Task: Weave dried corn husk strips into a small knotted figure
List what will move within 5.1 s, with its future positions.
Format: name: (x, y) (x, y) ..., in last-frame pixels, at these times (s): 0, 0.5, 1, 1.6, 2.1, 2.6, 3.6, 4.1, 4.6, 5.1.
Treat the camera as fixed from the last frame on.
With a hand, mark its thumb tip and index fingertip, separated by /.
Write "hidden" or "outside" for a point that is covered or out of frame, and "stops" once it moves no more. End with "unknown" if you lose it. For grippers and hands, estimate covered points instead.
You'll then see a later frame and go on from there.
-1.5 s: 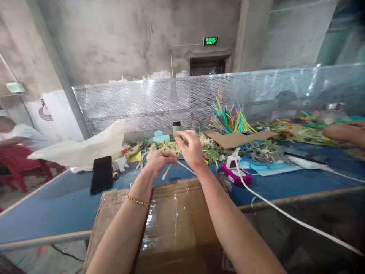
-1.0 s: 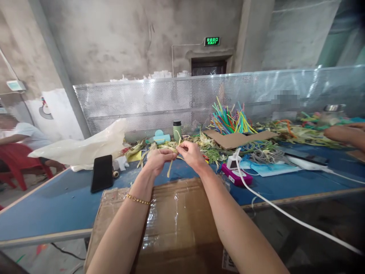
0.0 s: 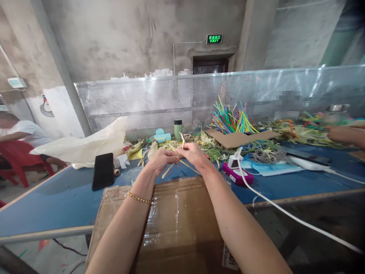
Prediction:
pale woven corn husk strips: (177, 155) (177, 153) (176, 151) (171, 149) (169, 149) (174, 151) (175, 155) (177, 156) (173, 148) (173, 148)
left hand: (181, 159)/(178, 161) (179, 156)/(177, 157) (180, 156)/(177, 157) (174, 146)/(170, 149) (171, 144)/(166, 149) unknown
right hand: (175, 151)/(178, 155) (175, 146)/(181, 154) (177, 145)/(180, 150) (173, 153)/(173, 160) (172, 155)/(173, 161) (178, 148)/(178, 150) (175, 154)/(175, 155) (174, 152)/(176, 155) (179, 146)/(179, 152) (176, 150)/(177, 154)

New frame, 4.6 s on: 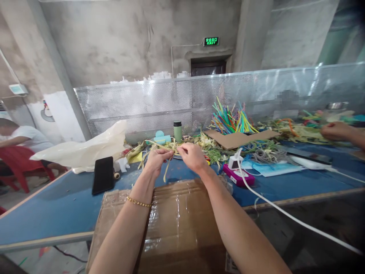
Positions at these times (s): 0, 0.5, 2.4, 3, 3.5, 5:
left hand: (176, 153)/(173, 156) (174, 152)/(171, 154) (176, 150)/(173, 155) (174, 150)/(173, 152) (173, 149)/(173, 148) (172, 146)/(169, 150)

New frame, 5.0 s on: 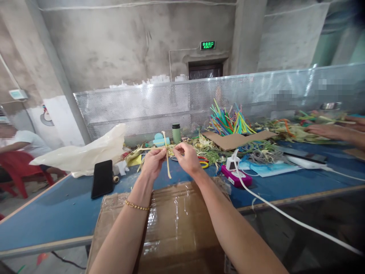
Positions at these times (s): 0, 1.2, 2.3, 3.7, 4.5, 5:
pale woven corn husk strips: (167, 148) (170, 149) (173, 152) (173, 156) (171, 154) (170, 154)
left hand: (170, 149)/(168, 152) (172, 151)/(169, 156) (178, 154)/(174, 160) (182, 163)/(178, 166) (175, 156)/(172, 156) (173, 157)/(169, 156)

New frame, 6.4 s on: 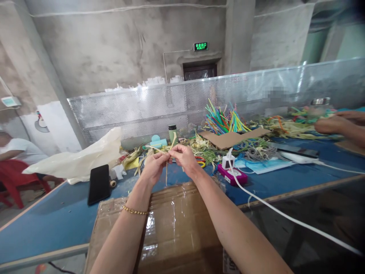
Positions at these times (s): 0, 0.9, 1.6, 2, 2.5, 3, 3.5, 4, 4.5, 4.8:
left hand: (172, 155)/(171, 157) (172, 157)/(169, 157) (176, 160)/(174, 160) (175, 162)/(174, 162) (170, 158)/(169, 156) stops
right hand: (168, 152)/(171, 154) (170, 150)/(173, 153) (169, 154)/(171, 156) (168, 154)/(170, 156) (171, 154)/(171, 158) (170, 155)/(169, 157) (169, 153)/(169, 158) (177, 145)/(176, 146) (169, 153)/(169, 155) (170, 153)/(169, 155)

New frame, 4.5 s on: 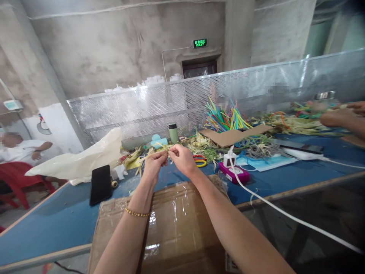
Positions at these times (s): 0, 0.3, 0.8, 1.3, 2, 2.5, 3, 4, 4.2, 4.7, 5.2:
pale woven corn husk strips: (166, 151) (166, 151) (164, 152) (165, 149) (168, 151) (171, 153) (171, 153) (173, 155) (172, 155) (172, 155) (168, 153)
left hand: (169, 156)/(169, 158) (169, 155)/(169, 159) (167, 152)/(166, 159) (166, 149)/(165, 158) unknown
right hand: (169, 153)/(169, 154) (171, 152)/(170, 155) (168, 153)/(169, 157) (170, 149)/(169, 152) (173, 147)/(171, 148) (170, 151)/(173, 154) (172, 150)/(174, 153) (171, 151)/(173, 153) (171, 152)/(173, 154) (171, 149)/(173, 150) (170, 154)/(170, 158)

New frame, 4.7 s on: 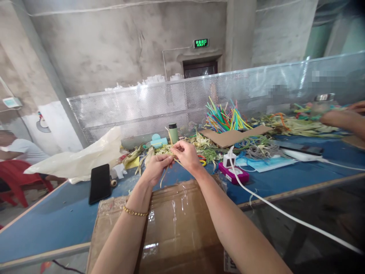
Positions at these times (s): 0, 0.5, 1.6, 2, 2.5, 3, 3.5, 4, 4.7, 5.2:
pale woven corn husk strips: (172, 155) (168, 152) (168, 150) (168, 151) (169, 150) (168, 150) (167, 151) (166, 149) (165, 151) (164, 152)
left hand: (176, 157)/(176, 162) (170, 155)/(168, 154) (170, 155)/(169, 156) (172, 155)/(171, 158) (173, 154)/(171, 157) (169, 154)/(168, 156) (166, 155)/(168, 154) (165, 156)/(166, 155) (167, 153)/(166, 155) (168, 154)/(166, 155)
right hand: (172, 149)/(173, 150) (170, 153)/(170, 157) (170, 151)/(170, 155) (170, 151)/(171, 154) (170, 149)/(173, 152) (172, 148)/(173, 151) (170, 155)/(167, 154) (170, 150)/(167, 149) (167, 152)/(169, 154) (167, 153)/(169, 156)

